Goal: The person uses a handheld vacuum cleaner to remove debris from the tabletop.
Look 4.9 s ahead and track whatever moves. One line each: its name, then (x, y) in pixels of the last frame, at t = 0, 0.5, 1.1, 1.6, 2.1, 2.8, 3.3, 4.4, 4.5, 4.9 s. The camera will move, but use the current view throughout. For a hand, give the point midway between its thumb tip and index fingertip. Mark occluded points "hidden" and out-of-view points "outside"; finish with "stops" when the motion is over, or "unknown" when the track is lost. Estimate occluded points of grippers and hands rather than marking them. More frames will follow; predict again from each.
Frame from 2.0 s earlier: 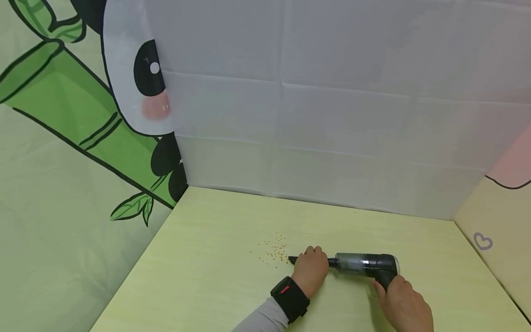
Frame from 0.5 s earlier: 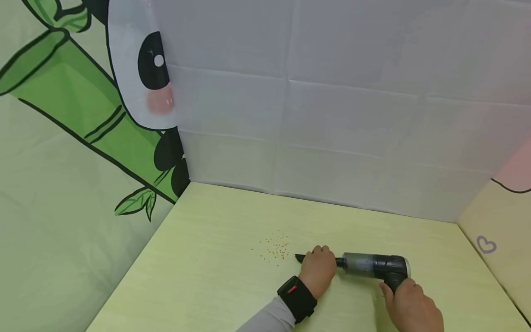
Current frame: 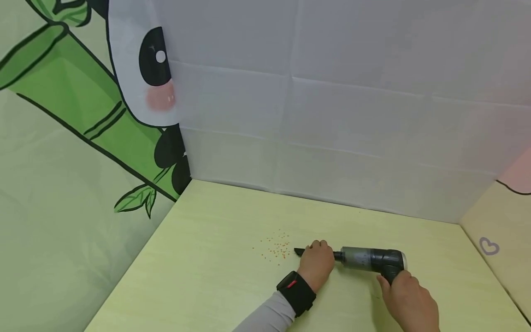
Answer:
black handheld vacuum cleaner: (363, 258) (358, 255) (355, 259) (353, 263) (358, 264) (351, 260) (348, 265) (352, 264) (351, 263) (348, 259)
left hand: (317, 254) (311, 252) (308, 255) (306, 259) (310, 260) (303, 255) (301, 258) (305, 256) (304, 256) (303, 252)
right hand: (380, 282) (374, 278) (373, 284) (373, 289) (378, 292) (368, 286) (367, 292) (369, 291) (368, 290) (365, 283)

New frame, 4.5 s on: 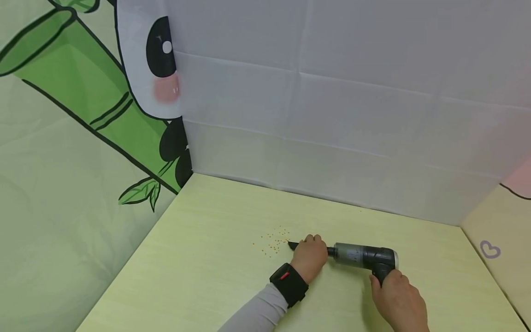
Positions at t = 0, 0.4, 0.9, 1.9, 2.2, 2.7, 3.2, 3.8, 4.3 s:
black handheld vacuum cleaner: (357, 255) (354, 251) (357, 255) (353, 253) (353, 252) (359, 244) (356, 234) (353, 228) (352, 230)
left hand: (310, 249) (308, 245) (311, 249) (307, 245) (307, 245) (313, 238) (311, 232) (310, 228) (309, 228)
right hand: (373, 281) (371, 274) (374, 280) (368, 279) (368, 277) (372, 269) (371, 259) (368, 250) (367, 250)

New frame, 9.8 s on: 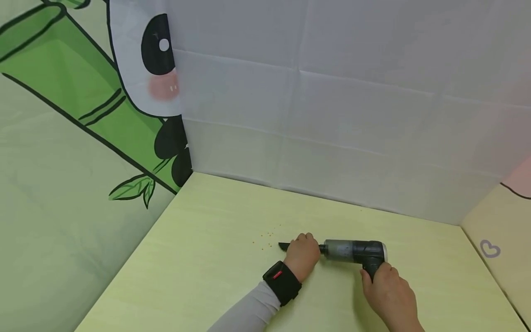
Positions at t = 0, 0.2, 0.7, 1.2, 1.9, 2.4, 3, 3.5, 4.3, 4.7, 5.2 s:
black handheld vacuum cleaner: (347, 251) (346, 250) (344, 244) (333, 246) (322, 257) (324, 256) (330, 248) (332, 250) (334, 252) stops
left hand: (301, 247) (302, 245) (299, 239) (290, 239) (281, 247) (282, 246) (287, 242) (288, 242) (289, 245) (290, 247) (285, 247)
right hand: (364, 274) (362, 275) (356, 270) (346, 272) (333, 286) (337, 282) (344, 272) (347, 272) (350, 276) stops

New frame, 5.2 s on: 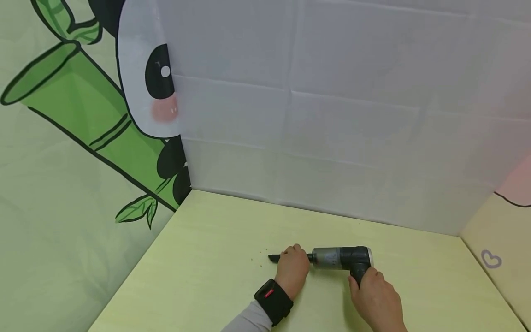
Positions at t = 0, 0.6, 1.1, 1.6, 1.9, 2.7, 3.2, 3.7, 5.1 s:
black handheld vacuum cleaner: (334, 258) (332, 260) (329, 263) (326, 264) (325, 266) (335, 250) (329, 247) (325, 251) (314, 258)
left hand: (290, 255) (286, 256) (283, 259) (281, 263) (280, 264) (294, 250) (288, 247) (282, 249) (271, 258)
right hand: (352, 280) (350, 281) (348, 285) (345, 287) (344, 288) (350, 269) (344, 267) (340, 270) (330, 279)

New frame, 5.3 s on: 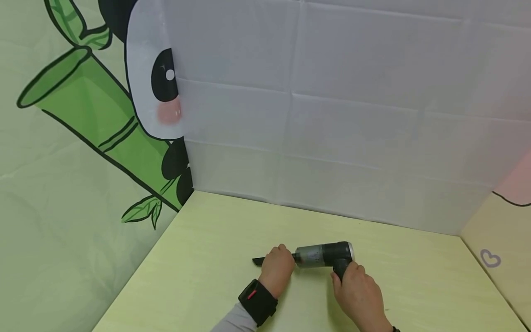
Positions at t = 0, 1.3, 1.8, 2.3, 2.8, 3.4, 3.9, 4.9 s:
black handheld vacuum cleaner: (317, 255) (345, 266) (353, 264) (358, 259) (372, 262) (394, 260) (409, 258) (425, 252)
left hand: (274, 258) (300, 268) (306, 265) (310, 255) (323, 254) (346, 250) (362, 250) (380, 251)
right hand: (334, 275) (364, 288) (370, 287) (373, 283) (385, 285) (407, 282) (422, 279) (439, 270)

